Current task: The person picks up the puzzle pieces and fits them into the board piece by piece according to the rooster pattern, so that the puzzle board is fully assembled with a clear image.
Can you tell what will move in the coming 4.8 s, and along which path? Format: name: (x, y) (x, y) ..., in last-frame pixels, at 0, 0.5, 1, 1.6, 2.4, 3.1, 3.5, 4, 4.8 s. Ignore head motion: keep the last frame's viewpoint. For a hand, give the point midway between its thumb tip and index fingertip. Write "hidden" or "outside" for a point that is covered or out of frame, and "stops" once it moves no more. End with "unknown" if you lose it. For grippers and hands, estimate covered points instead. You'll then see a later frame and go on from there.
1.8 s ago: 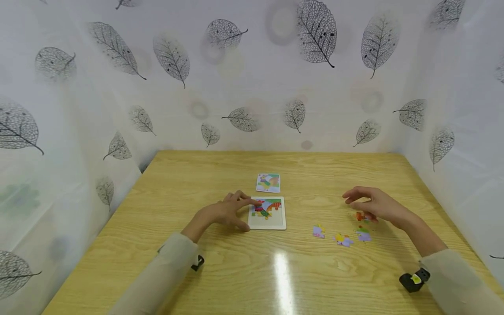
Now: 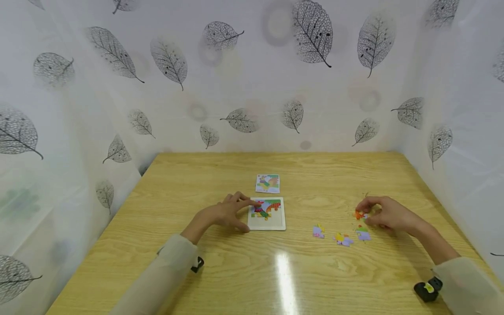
orange and red puzzle piece: (361, 215) (353, 212) (325, 206) (294, 207) (274, 212) stops
right hand: (361, 217) (353, 213) (326, 207) (295, 208) (279, 214) (276, 214) (280, 213) (296, 216) (320, 223)

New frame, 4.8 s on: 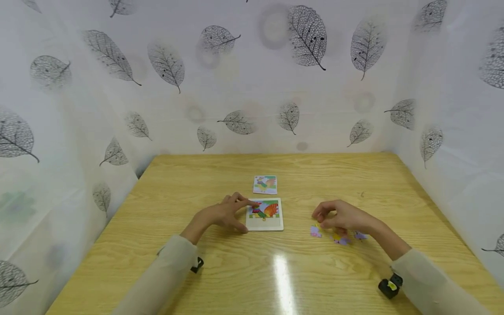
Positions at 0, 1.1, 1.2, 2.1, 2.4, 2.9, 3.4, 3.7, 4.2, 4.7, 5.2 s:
purple and pink puzzle piece: (316, 232) (315, 232) (315, 232) (278, 217) (267, 218) (255, 221) stops
right hand: (317, 223) (315, 234) (315, 234) (279, 218) (268, 218) (256, 221) (255, 223) (255, 223) (256, 224) (266, 218) (303, 214)

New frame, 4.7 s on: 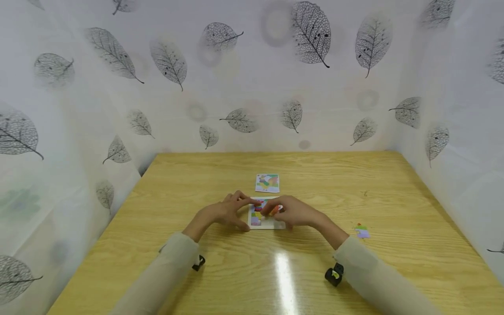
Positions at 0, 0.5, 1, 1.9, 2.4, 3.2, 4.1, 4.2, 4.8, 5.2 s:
yellow and purple puzzle piece: (344, 238) (344, 238) (344, 238) (339, 238) (323, 232) (275, 220) (265, 220) stops
right hand: (269, 217) (306, 213) (329, 225) (338, 239) (320, 232) (274, 222) (265, 224) (265, 224) (281, 216) (306, 208)

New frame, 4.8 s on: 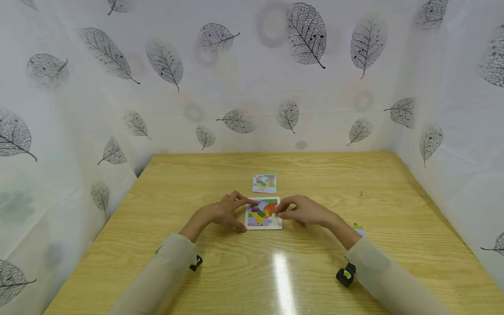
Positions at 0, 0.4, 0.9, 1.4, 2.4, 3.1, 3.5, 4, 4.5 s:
green and purple puzzle piece: (359, 230) (359, 230) (359, 230) (359, 230) (353, 229) (316, 220) (293, 217) (275, 221) (273, 221)
right hand: (278, 216) (302, 208) (334, 210) (356, 228) (351, 231) (318, 222) (295, 219) (277, 223) (275, 224)

